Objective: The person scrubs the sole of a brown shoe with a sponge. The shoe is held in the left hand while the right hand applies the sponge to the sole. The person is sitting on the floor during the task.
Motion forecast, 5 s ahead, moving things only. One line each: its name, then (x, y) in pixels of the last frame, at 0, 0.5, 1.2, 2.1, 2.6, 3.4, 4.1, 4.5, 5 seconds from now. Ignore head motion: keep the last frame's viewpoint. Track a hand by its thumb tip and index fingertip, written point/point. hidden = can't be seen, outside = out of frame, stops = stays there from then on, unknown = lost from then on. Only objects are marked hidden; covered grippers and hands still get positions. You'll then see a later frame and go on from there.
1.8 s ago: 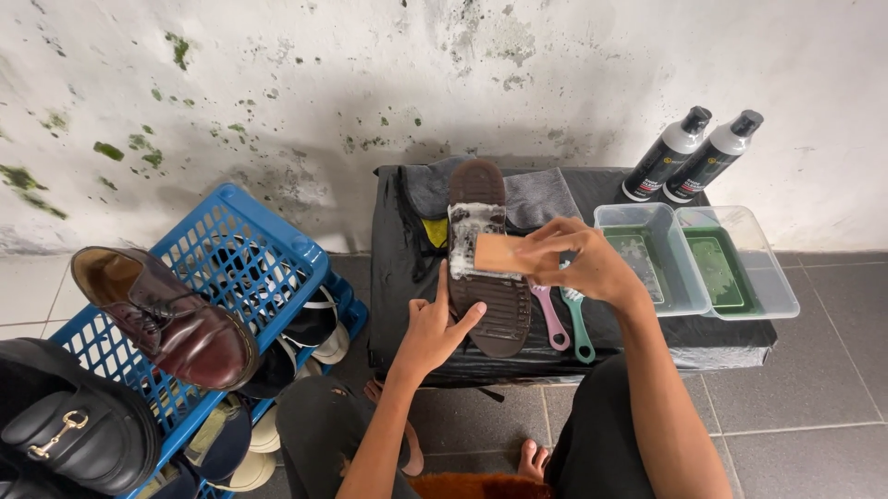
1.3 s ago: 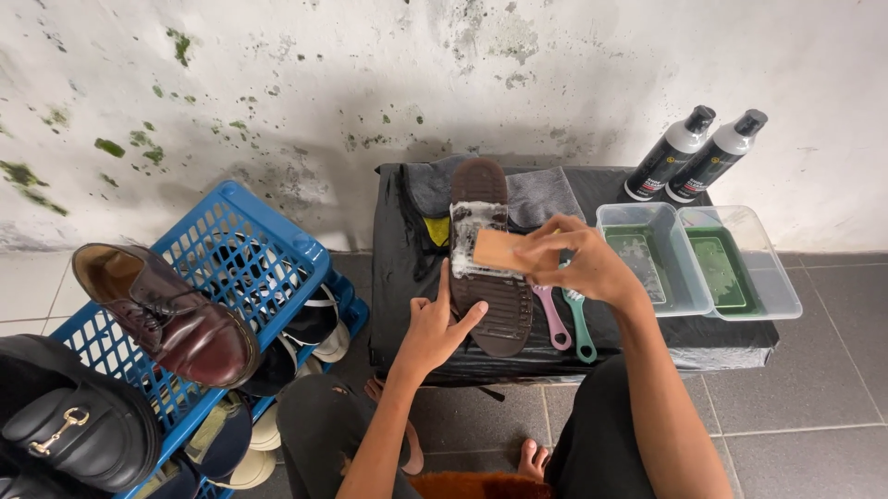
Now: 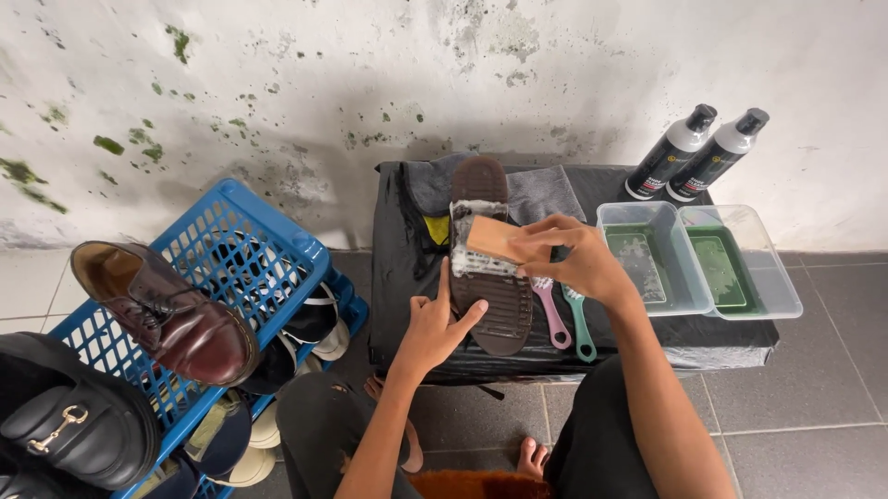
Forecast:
wooden scrub brush: (505, 243) (491, 252) (485, 243) (498, 229) (489, 232) (487, 236) (491, 234) (489, 239) (486, 240)
right hand: (520, 275)/(515, 245) (511, 278)/(500, 251) (498, 265)/(492, 243) (513, 252)/(502, 234) (495, 256)/(490, 243) (478, 257)/(472, 244) stops

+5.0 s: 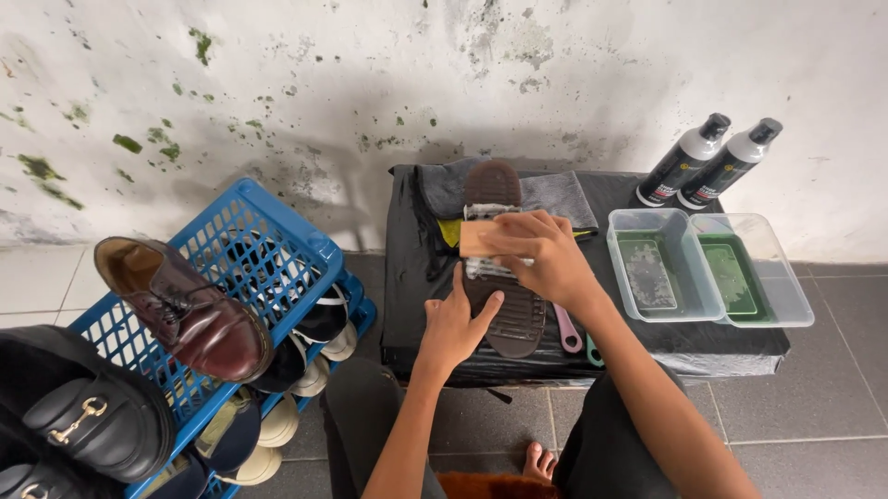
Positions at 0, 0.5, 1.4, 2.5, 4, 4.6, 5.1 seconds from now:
wooden scrub brush: (499, 240) (492, 231) (494, 220) (506, 222) (498, 228) stops
right hand: (496, 259)/(485, 241) (488, 251)/(482, 236) (491, 240)/(478, 222) (501, 240)/(499, 230) (496, 251)/(499, 240) (506, 253)/(499, 238) (503, 252)/(487, 235)

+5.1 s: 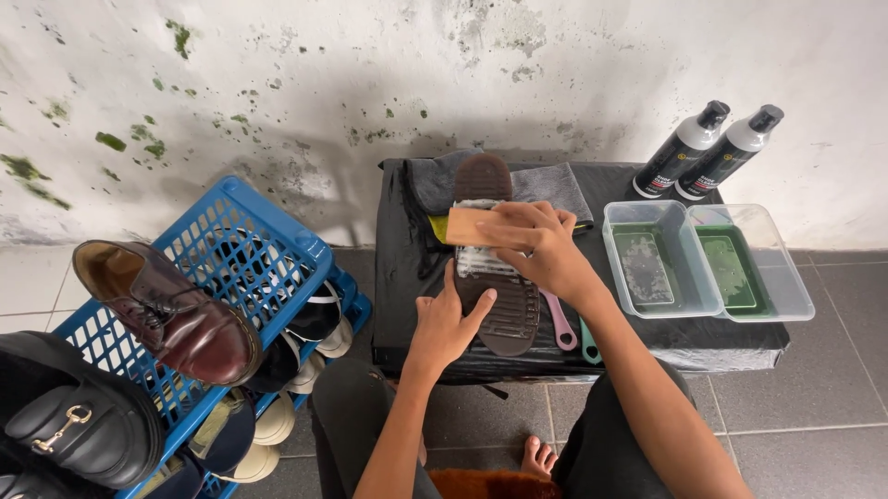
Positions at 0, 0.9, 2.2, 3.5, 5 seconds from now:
wooden scrub brush: (487, 229) (482, 229) (502, 217) (496, 232) (501, 243)
right hand: (497, 253)/(480, 235) (493, 252)/(478, 234) (514, 236)/(487, 222) (509, 253)/(488, 234) (517, 262)/(506, 236)

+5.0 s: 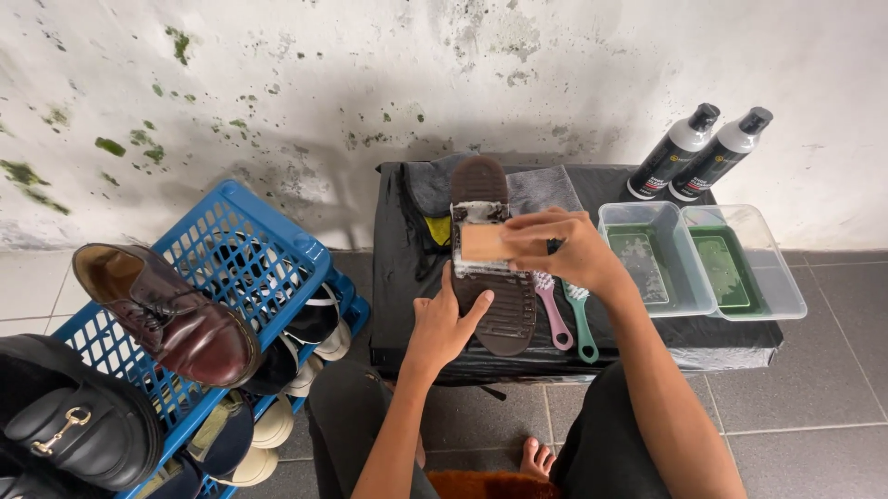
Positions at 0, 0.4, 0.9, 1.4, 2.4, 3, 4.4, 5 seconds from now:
right hand: (515, 261)/(504, 236) (511, 261)/(501, 233) (514, 257)/(506, 224) (516, 266)/(507, 234) (516, 266)/(509, 233) (517, 281)/(504, 246) (509, 255)/(501, 223) (506, 248)/(498, 226)

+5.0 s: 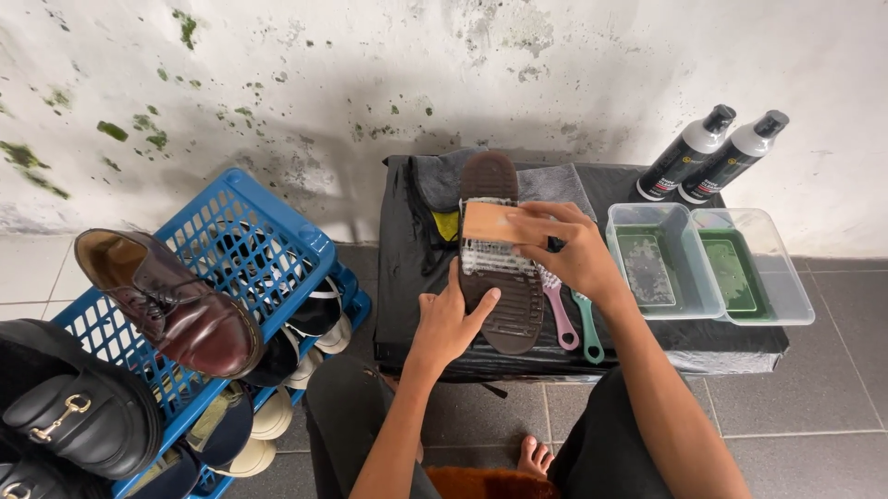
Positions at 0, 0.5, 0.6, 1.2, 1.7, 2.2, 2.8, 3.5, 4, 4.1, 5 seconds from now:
wooden scrub brush: (502, 223) (502, 226) (505, 227) (518, 213) (514, 217) (515, 221) (504, 220) (503, 227) (499, 234) stops
left hand: (499, 289)/(457, 256) (473, 267)/(440, 236) (478, 255)/(460, 207) (517, 231)/(519, 204) (518, 238)/(518, 208) (514, 244)/(514, 214) (473, 285)/(460, 288) (505, 305)/(466, 247) (499, 298)/(459, 245) stops
right hand: (515, 245)/(509, 223) (516, 247)/(510, 223) (519, 248)/(511, 224) (417, 397)/(392, 352) (378, 475)/(341, 443) (516, 229)/(514, 195) (509, 241)/(508, 215) (509, 246)/(507, 231) (505, 256)/(504, 241) stops

